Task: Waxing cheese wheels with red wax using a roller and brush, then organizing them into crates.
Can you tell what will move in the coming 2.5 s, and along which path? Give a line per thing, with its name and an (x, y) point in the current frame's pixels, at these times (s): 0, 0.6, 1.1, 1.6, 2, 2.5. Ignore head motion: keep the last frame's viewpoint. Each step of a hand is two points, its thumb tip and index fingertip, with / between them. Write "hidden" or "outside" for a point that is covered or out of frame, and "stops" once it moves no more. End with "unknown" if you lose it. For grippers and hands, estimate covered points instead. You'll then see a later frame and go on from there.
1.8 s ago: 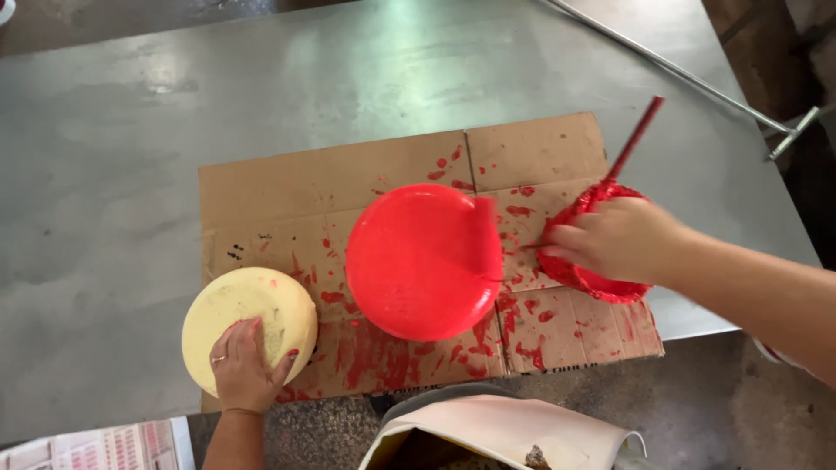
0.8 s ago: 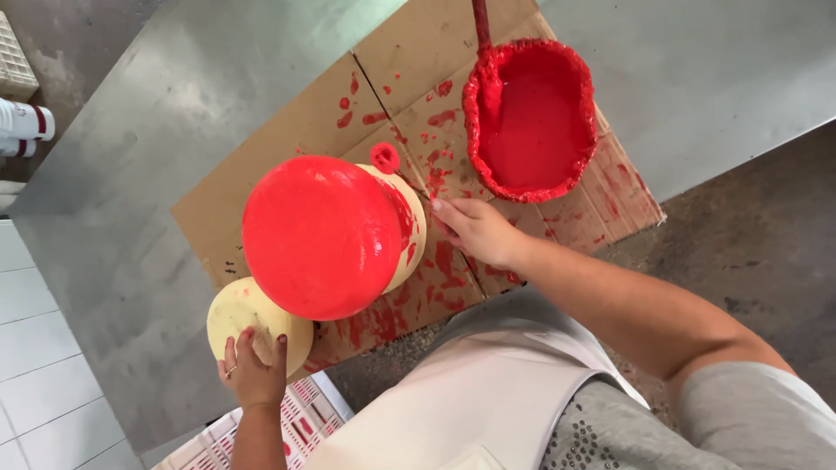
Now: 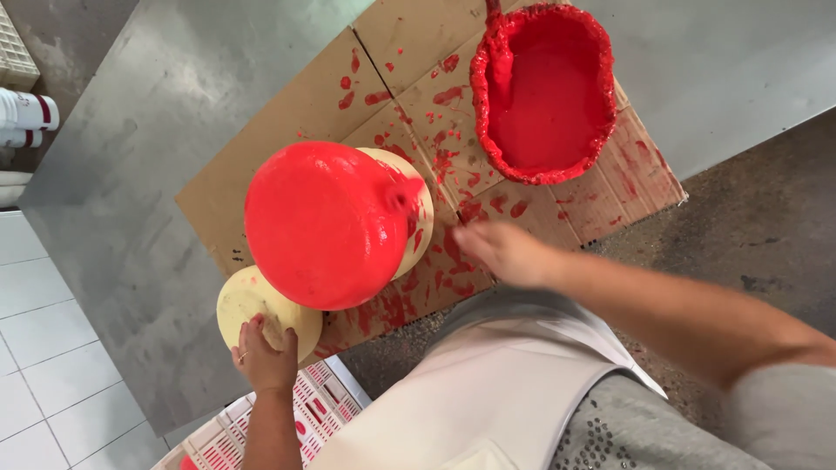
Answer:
small red wax roller: (404, 195) (398, 179) (280, 137) (560, 154) (556, 144) (555, 147)
right hand: (455, 235)/(477, 257) (451, 216)/(465, 235) (345, 138)/(377, 145) (586, 222)/(592, 257) (581, 203)/(585, 238) (577, 215)/(567, 213)

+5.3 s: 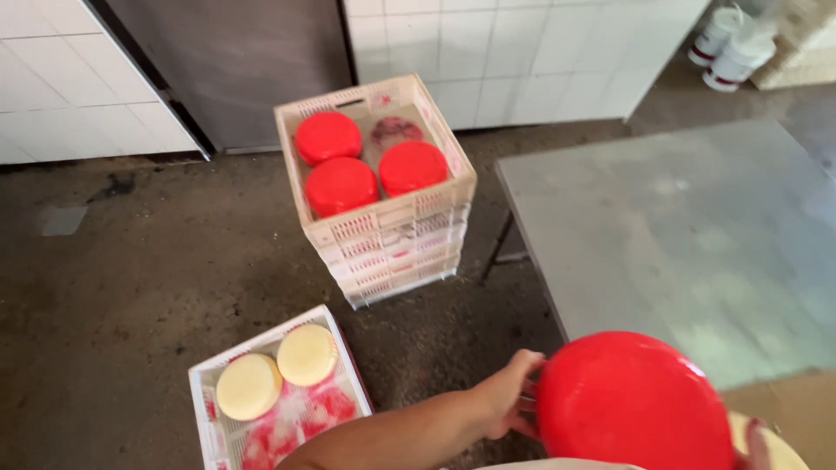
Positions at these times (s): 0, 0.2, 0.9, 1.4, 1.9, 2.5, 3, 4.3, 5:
red waxed cheese wheel: (632, 407) (552, 350) (419, 161) (405, 134) (402, 134) stops
left hand: (540, 356)/(555, 381) (463, 302)/(479, 320) (362, 137)/(377, 140) (360, 135)/(372, 138) (364, 140)/(375, 143) (358, 123)/(370, 138) (366, 127)/(363, 140) (358, 158)/(355, 163) (341, 247)/(343, 249)
right hand: (728, 393)/(666, 397) (638, 319)/(585, 344) (440, 85)/(425, 113) (399, 56)/(400, 86) (374, 59)/(383, 86) (370, 71)/(386, 94) (375, 103)/(368, 94) (368, 97)/(367, 87) (361, 197)/(356, 199)

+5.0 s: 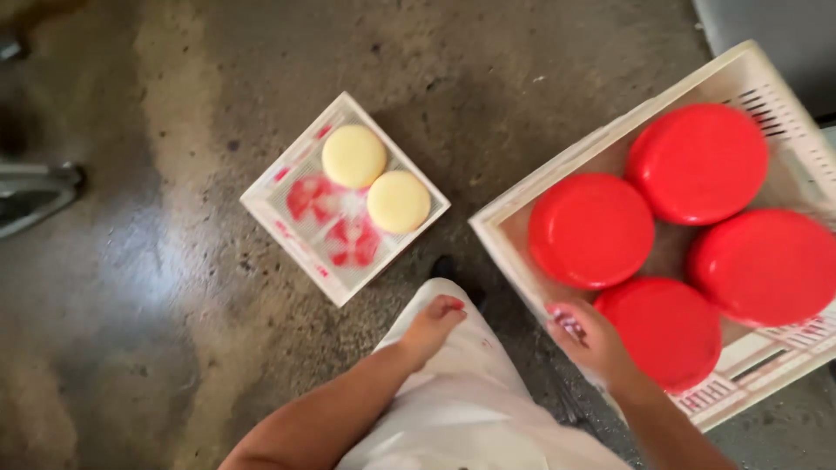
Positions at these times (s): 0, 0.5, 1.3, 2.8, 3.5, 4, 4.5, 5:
left hand: (462, 312)/(464, 308) (317, 311)/(324, 306) (295, 288)/(287, 275) (304, 282)/(295, 272) (309, 272)/(300, 266) (360, 217)/(355, 215) (370, 198)/(364, 200) (359, 176)/(358, 190)
right hand: (550, 328)/(549, 313) (421, 310)/(424, 305) (383, 196)/(397, 185) (393, 190)/(398, 200) (440, 122)/(458, 122) (445, 178)/(441, 185) (418, 188)/(424, 194) (398, 180)/(406, 192)

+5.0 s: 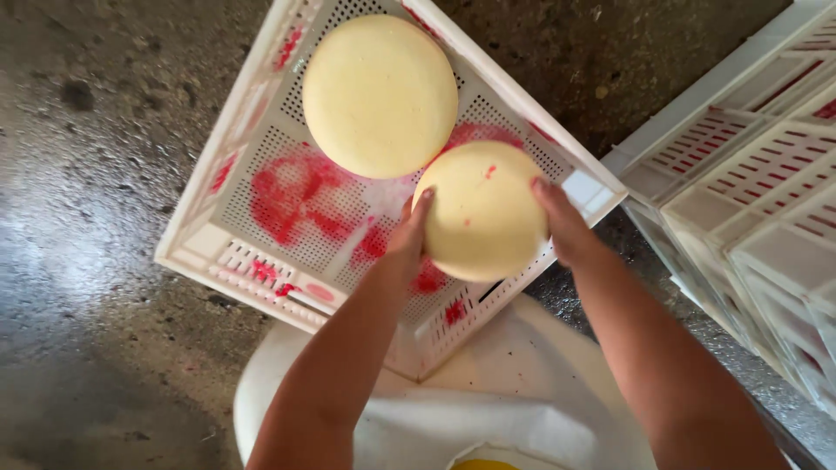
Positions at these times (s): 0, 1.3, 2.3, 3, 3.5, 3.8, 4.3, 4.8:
yellow cheese wheel: (482, 210) outside outside outside outside outside outside outside
left hand: (433, 184)/(414, 192) outside outside outside outside outside outside outside
right hand: (530, 176)/(528, 179) outside outside outside outside outside outside outside

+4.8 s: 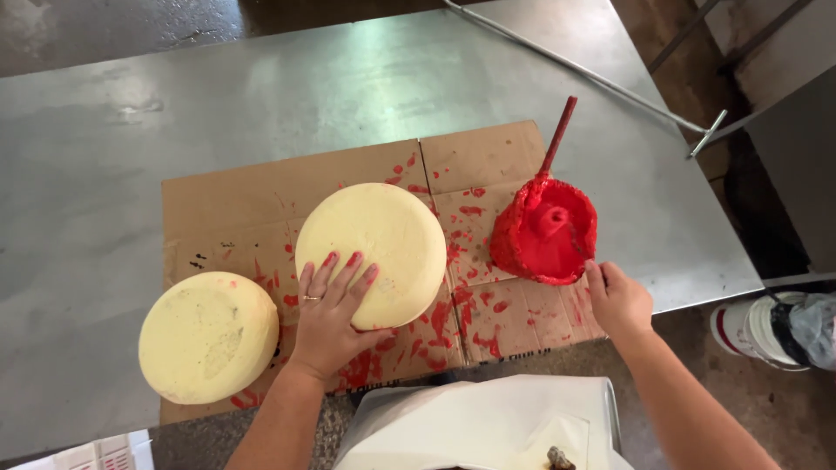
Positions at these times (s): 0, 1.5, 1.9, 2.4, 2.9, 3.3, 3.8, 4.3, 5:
small red wax roller: (551, 222) (598, 226) (531, 217) (390, 225) (418, 203) (484, 220) (446, 231) (445, 269) (445, 257)
left hand: (400, 334)/(378, 271) (400, 336)/(378, 276) (398, 337)/(356, 267) (397, 340)/(343, 265) (396, 340)/(347, 266) (391, 342)/(346, 268) (387, 343)/(343, 272) (386, 347)/(334, 278) (387, 343)/(337, 273)
right hand: (590, 268)/(598, 285) (607, 286)/(611, 311) (573, 267)/(571, 312) (460, 249)/(480, 257) (488, 243)/(499, 259) (519, 277)/(501, 293) (486, 279)/(472, 268) (485, 307)/(472, 306) (475, 294)/(466, 302)

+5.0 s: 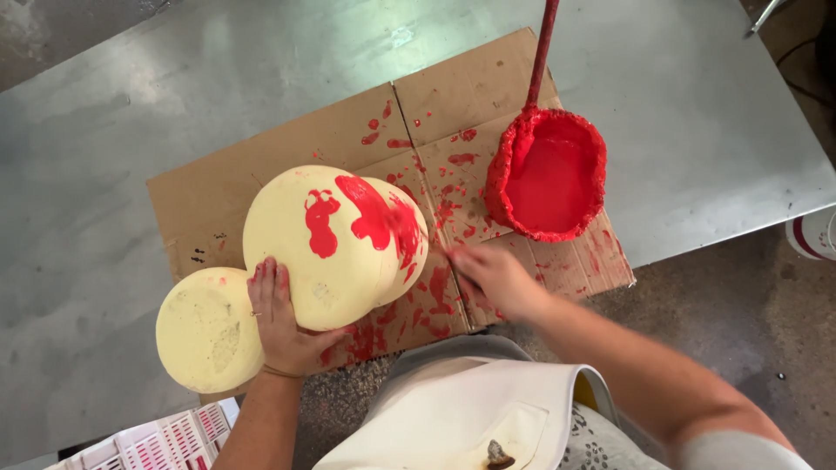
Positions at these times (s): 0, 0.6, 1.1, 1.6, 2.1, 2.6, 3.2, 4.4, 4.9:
small red wax roller: (404, 228) (378, 187) (399, 221) (414, 227) (404, 260) (409, 234) (392, 200) (404, 231) (403, 236)
yellow cheese wheel: (320, 247) (325, 247) (328, 238) (324, 241) (317, 235) (324, 226) (319, 230) (314, 232) (320, 235)
left hand: (356, 328)/(282, 268) (363, 320)/(293, 265) (372, 313)/(300, 258) (350, 321)/(308, 256) (351, 312)/(297, 251) (386, 285)/(318, 236) (381, 288)/(314, 239) (352, 305)/(278, 234) (330, 318)/(304, 245)
right hand: (452, 260)/(443, 269) (438, 239)/(430, 236) (455, 266)/(446, 267) (462, 273)/(451, 268) (455, 298)/(445, 295) (458, 277)/(452, 266) (442, 247)/(437, 234) (449, 284)/(442, 276) (451, 280)/(449, 269)

